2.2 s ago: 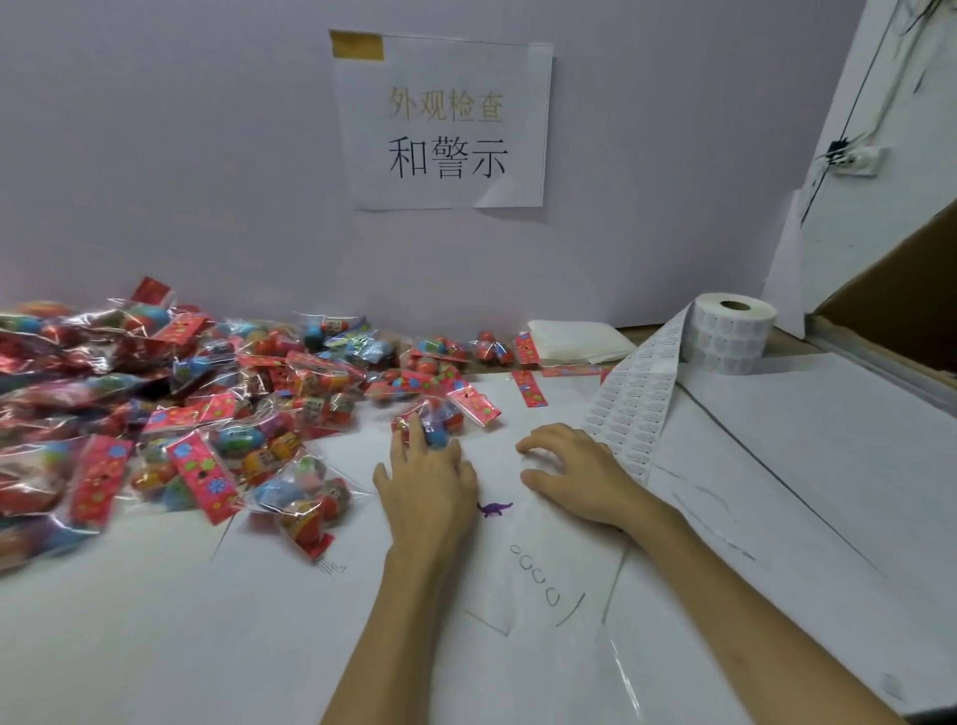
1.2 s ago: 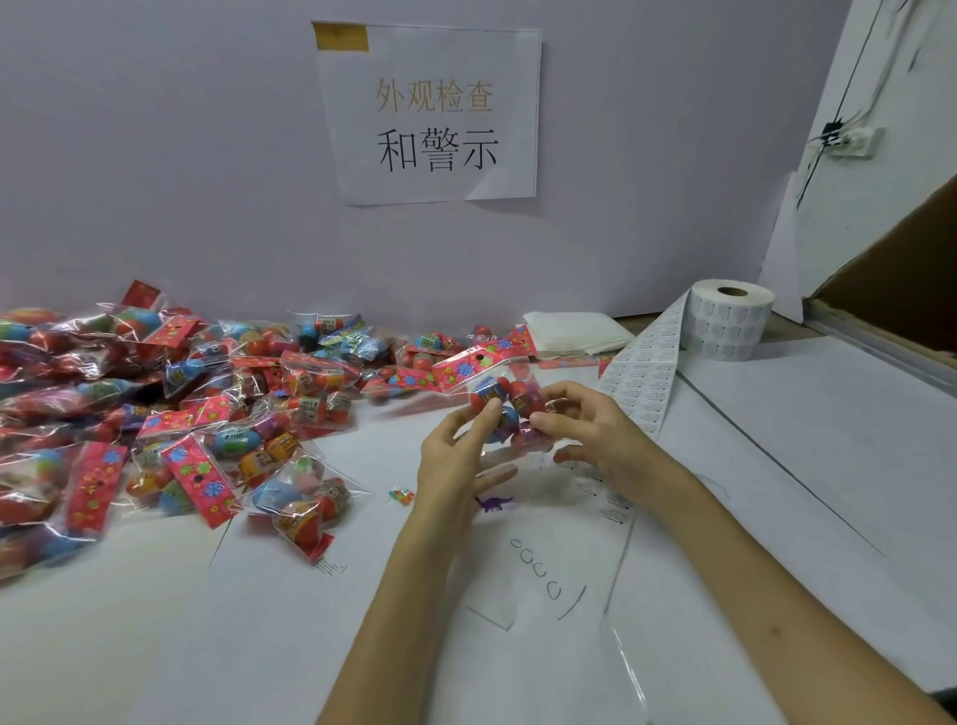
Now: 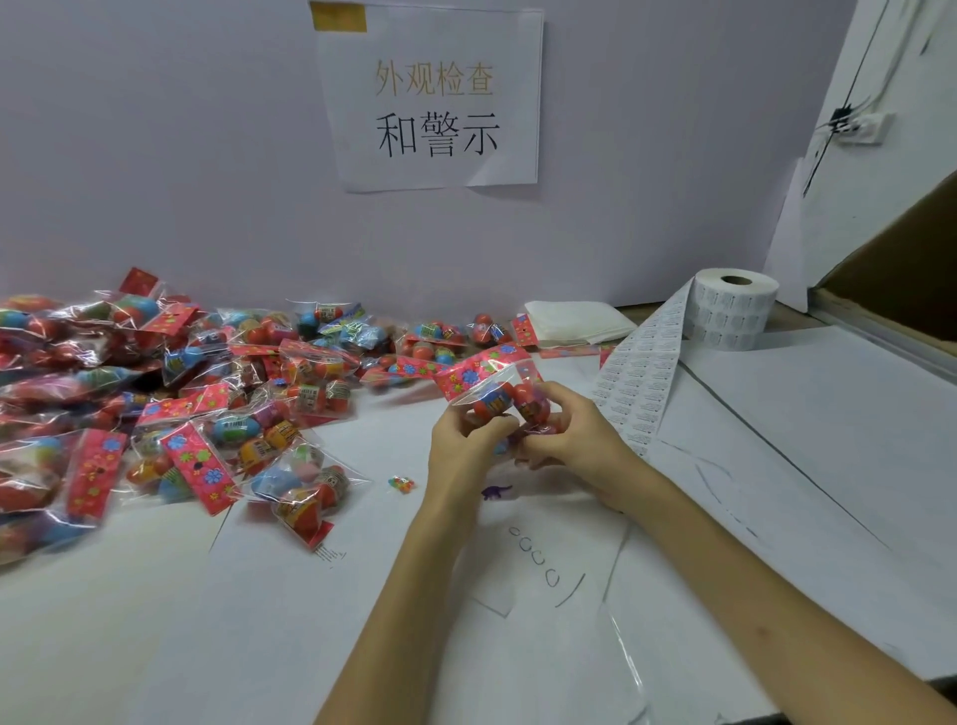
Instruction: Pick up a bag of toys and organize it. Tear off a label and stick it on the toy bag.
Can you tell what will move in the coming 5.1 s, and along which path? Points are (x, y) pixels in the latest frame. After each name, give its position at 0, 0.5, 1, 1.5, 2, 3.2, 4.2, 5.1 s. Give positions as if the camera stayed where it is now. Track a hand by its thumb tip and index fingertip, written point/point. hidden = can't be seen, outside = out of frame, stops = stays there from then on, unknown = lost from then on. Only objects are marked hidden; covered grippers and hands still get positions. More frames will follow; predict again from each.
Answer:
clear bag of red, blue and purple toy eggs: (501, 399) (506, 415) (510, 416) (506, 429) (510, 441) (521, 438) (452, 429) (452, 429)
white label backing strip: (628, 416) (628, 416) (628, 416) (628, 416) (628, 416) (628, 416) (597, 461) (579, 467)
left hand: (512, 421)/(502, 400) (507, 444)/(497, 419) (520, 428)/(494, 404) (498, 405)/(496, 407) (505, 412)/(493, 412) (484, 389)/(482, 390) (471, 415)/(402, 371) (535, 477)/(532, 429)
right hand: (512, 449)/(509, 398) (517, 404)/(512, 409) (508, 439)/(500, 411) (515, 401)/(503, 419) (518, 411)/(516, 430) (521, 414)/(526, 419) (562, 477)/(554, 437) (553, 467)/(537, 430)

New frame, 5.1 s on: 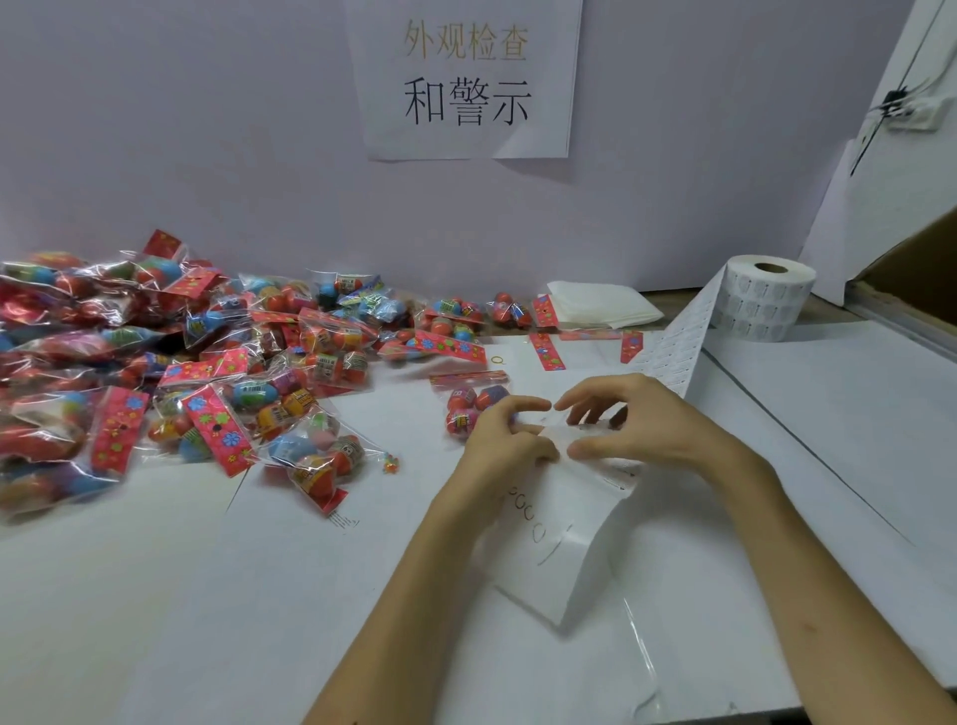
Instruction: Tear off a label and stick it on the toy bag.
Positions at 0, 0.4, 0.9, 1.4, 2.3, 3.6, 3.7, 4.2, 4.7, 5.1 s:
clear bag of red, blue and purple toy eggs: (470, 401) (470, 401) (470, 401) (470, 401) (470, 401) (485, 403) (485, 403) (485, 366) (462, 360) (463, 349)
white label backing strip: (601, 448) (604, 445) (605, 448) (605, 451) (608, 439) (666, 381) stops
small white printed label: hidden hidden hidden (581, 421) (604, 404) (565, 351) (560, 348) (546, 340) (532, 323) (519, 357)
left hand: (551, 458)/(551, 410) (536, 457)/(556, 401) (532, 460)/(567, 405) (540, 459)/(561, 400) (533, 456)/(562, 410) (453, 405)/(451, 366) (453, 405)/(435, 383) (489, 396)/(455, 363) (492, 367)/(496, 366) (484, 358)/(493, 356)
right hand: (571, 449)/(556, 411) (577, 428)/(571, 408) (579, 419)/(579, 409) (584, 426)/(579, 412) (633, 404)/(603, 400) (582, 371)/(574, 348) (568, 388)/(565, 349) (540, 398)/(553, 337) (573, 364)/(540, 330) (574, 365)/(525, 359)

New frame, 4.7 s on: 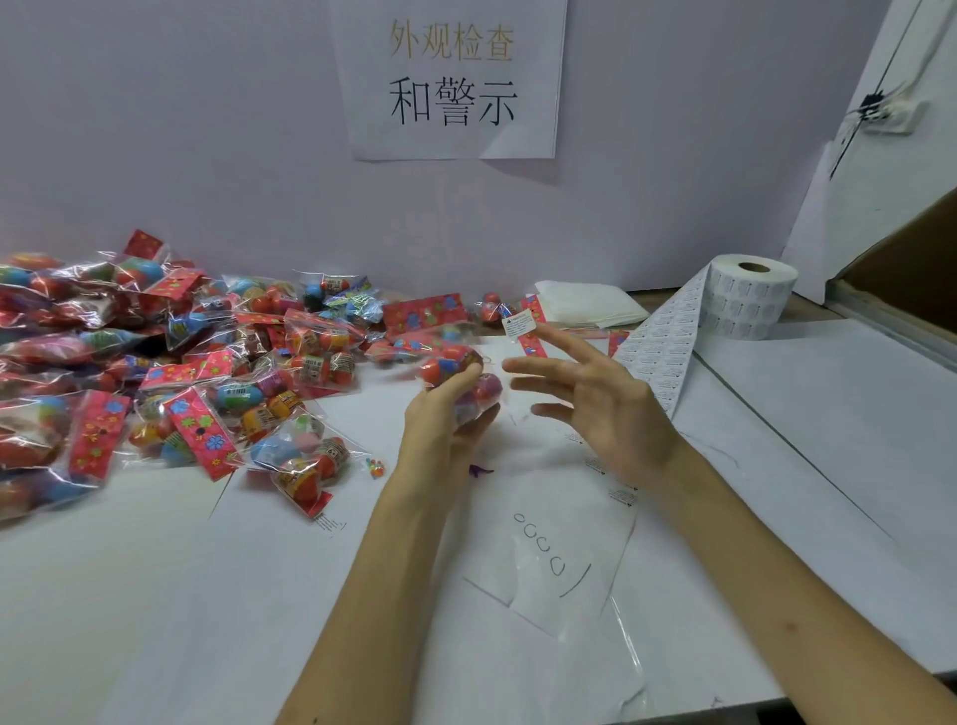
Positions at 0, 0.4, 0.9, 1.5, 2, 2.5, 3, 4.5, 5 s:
clear bag of red, blue and purple toy eggs: (449, 360) (449, 349) (446, 347) (446, 349) (445, 350) (494, 352) stops
small white printed label: (519, 323) (506, 357) (498, 367) (498, 370) (496, 375) (528, 388) (538, 387) (532, 390) (541, 392)
left hand: (479, 367)/(484, 365) (472, 358)/(480, 356) (471, 355)/(472, 351) (494, 373)/(472, 355) (489, 382)/(466, 361) (536, 393)/(516, 368) (535, 393)/(515, 366) (543, 413)/(518, 373) (549, 389)/(528, 369)
right hand: (560, 363)/(527, 330) (560, 364)/(512, 359) (552, 369)/(507, 367) (549, 374)/(506, 367) (536, 384)/(507, 370) (519, 379)/(520, 376) (540, 363)/(540, 389) (534, 373)/(530, 376) (543, 367)/(535, 382)

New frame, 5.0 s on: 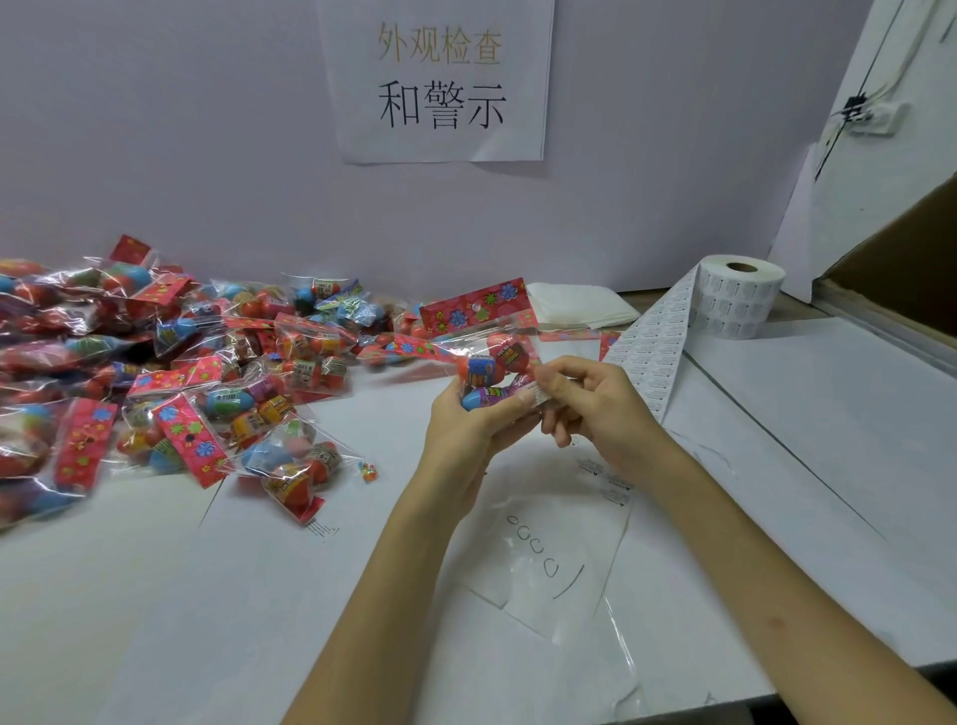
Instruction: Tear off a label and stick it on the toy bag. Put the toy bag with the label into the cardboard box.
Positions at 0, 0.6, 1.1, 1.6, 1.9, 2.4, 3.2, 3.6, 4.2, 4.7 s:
clear bag of red, blue and purple toy eggs: (489, 354) (483, 354) (485, 356) (533, 395) (538, 391) (559, 371) outside outside hidden hidden
clear bag of multicolored toy eggs: hidden hidden hidden (430, 320) (430, 320) (430, 320) (430, 320) (430, 320) (430, 320) (473, 324)
small white printed label: (532, 393) (525, 391) (523, 399) (553, 447) (553, 443) hidden hidden hidden hidden hidden
left hand: (540, 391)/(520, 370) (520, 386)/(510, 372) (499, 358)/(498, 367) (545, 387)/(541, 400) (522, 364)/(534, 387) (519, 391)/(527, 388) unknown
right hand: (535, 369)/(527, 384) (528, 382)/(519, 372) (515, 410)/(512, 370) (539, 378)/(541, 387) (542, 374)/(546, 385) (560, 364)/(554, 340) unknown

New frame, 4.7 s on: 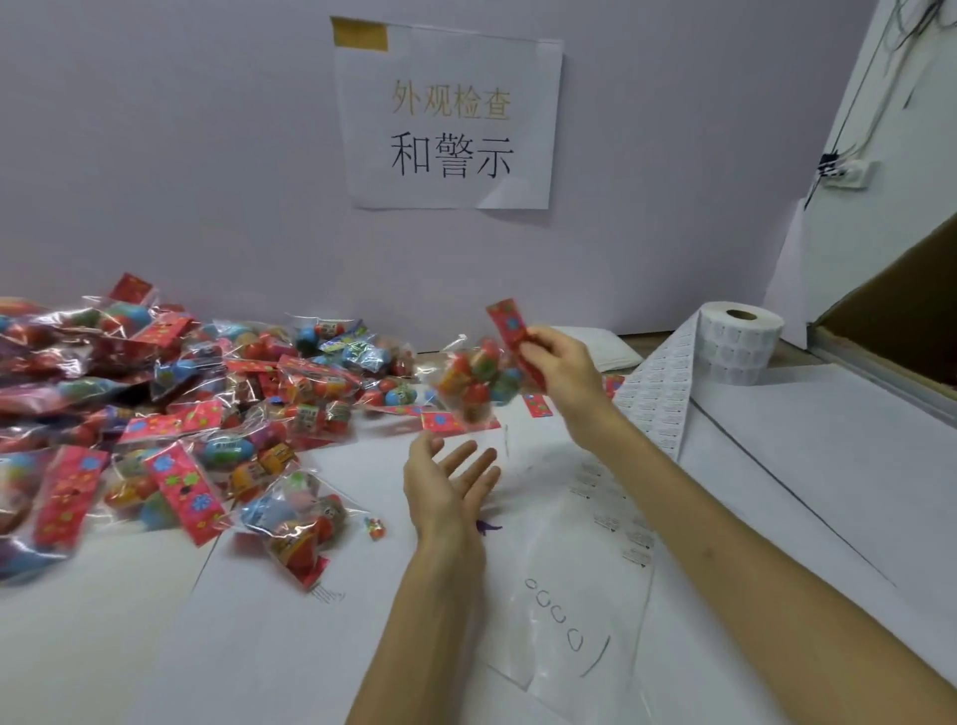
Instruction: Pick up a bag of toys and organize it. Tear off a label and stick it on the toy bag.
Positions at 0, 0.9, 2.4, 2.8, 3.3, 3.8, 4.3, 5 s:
clear bag of multicolored toy eggs: (481, 369) (538, 420) (558, 415) (469, 419) (497, 442) (505, 448) (521, 445) (535, 455)
white label backing strip: (631, 448) (631, 448) (631, 448) (631, 448) (621, 487) (621, 490) (624, 496) (628, 495)
left hand: (435, 431)/(455, 437) (536, 437)/(534, 425) (560, 438)/(521, 406) (514, 435)/(498, 433) (519, 439)/(533, 451) (532, 446)/(539, 458) (549, 451)/(557, 456) (564, 467)/(570, 467)
right hand: (518, 347)/(505, 350) (565, 405)/(557, 414) (567, 398)/(567, 397) (580, 447)/(574, 434) (569, 504)/(577, 494) (583, 480)/(577, 486) (586, 501)/(590, 498) (597, 474)/(587, 483)

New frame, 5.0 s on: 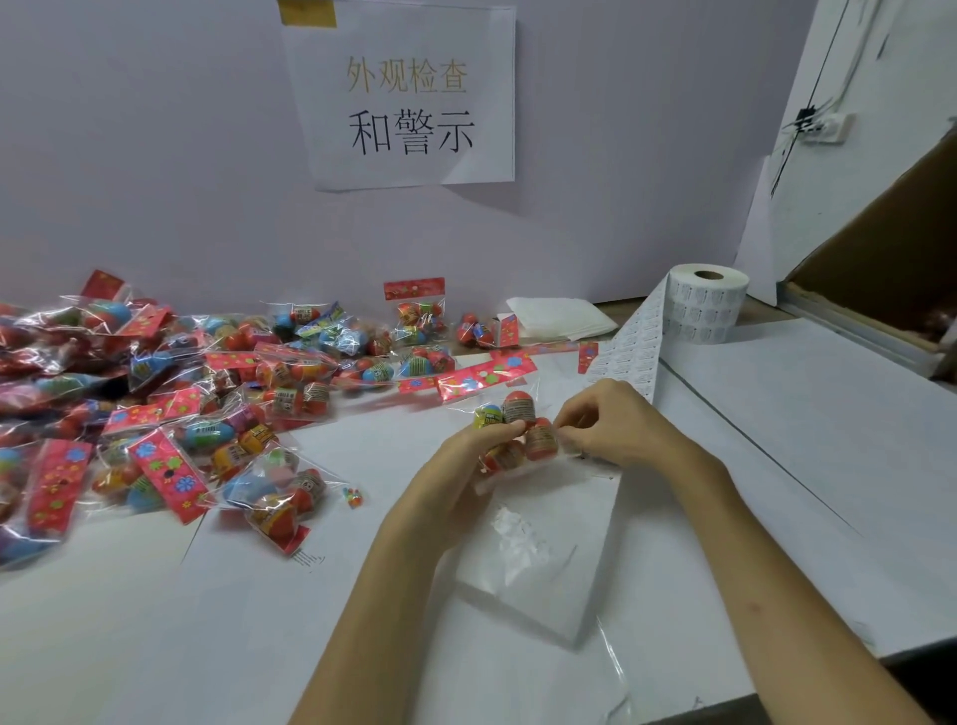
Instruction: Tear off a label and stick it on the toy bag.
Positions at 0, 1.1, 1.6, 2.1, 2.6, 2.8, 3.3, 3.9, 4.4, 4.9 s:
clear bag of multicolored toy eggs: (505, 420) (512, 425) (517, 436) (477, 403) (463, 398) (466, 396) (447, 386) (459, 383) (479, 401) (505, 371)
white label backing strip: (586, 448) (609, 460) (612, 460) (604, 453) stops
small white printed label: hidden hidden (582, 438) (547, 400) (522, 392) (528, 396) (551, 368) (516, 347) (515, 348) (560, 328)
left hand: (527, 428)/(536, 429) (532, 426)/(540, 427) (537, 443)/(546, 447) (486, 393)/(526, 400) (466, 388)/(500, 391) (477, 391)/(499, 392) (473, 395)/(481, 386) (477, 392)/(498, 392) (511, 434)/(506, 413) (493, 386)/(483, 388)
right hand: (564, 434)/(553, 442) (584, 447)/(575, 445) (584, 437)/(578, 439) (561, 392)/(554, 394) (549, 392)/(539, 389) (535, 393)/(535, 394) (559, 365)/(555, 372) (510, 386)/(518, 348) (508, 402)/(519, 350) (526, 380)/(564, 332)

